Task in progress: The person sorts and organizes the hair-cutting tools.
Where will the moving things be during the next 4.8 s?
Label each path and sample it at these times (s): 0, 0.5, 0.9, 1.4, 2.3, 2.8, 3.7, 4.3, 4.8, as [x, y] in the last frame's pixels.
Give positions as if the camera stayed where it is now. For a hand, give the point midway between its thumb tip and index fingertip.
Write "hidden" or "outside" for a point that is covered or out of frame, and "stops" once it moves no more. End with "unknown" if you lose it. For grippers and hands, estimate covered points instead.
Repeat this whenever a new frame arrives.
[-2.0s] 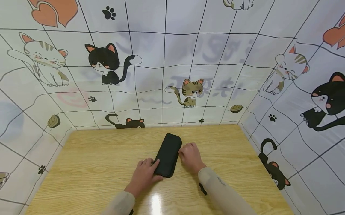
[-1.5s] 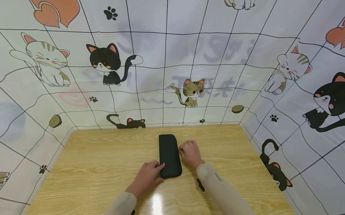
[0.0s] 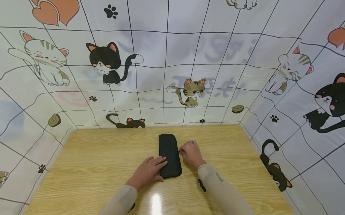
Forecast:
right hand: [182, 152] [182, 154] [182, 154] [183, 156] [184, 158] [184, 159] [184, 162] [184, 164] [185, 167]

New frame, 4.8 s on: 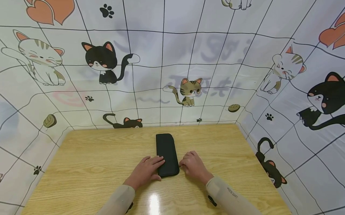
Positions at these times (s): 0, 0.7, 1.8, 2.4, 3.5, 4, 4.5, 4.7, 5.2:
left hand: [165, 171] [165, 170] [168, 169] [168, 167] [172, 163] stops
right hand: [182, 166] [182, 169] [183, 167] [185, 164] [188, 159] [188, 162] [188, 166] [187, 166] [185, 170]

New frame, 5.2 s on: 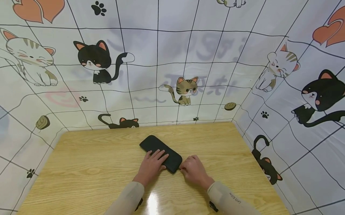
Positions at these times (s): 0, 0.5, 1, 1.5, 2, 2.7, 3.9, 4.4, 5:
right hand: [182, 170] [180, 174] [180, 175] [178, 176] [177, 176] [169, 181] [188, 156] [192, 156] [193, 154]

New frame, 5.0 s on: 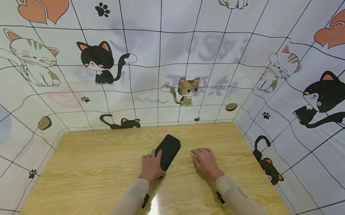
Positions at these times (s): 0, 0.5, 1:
left hand: [166, 161] [159, 160] [157, 157]

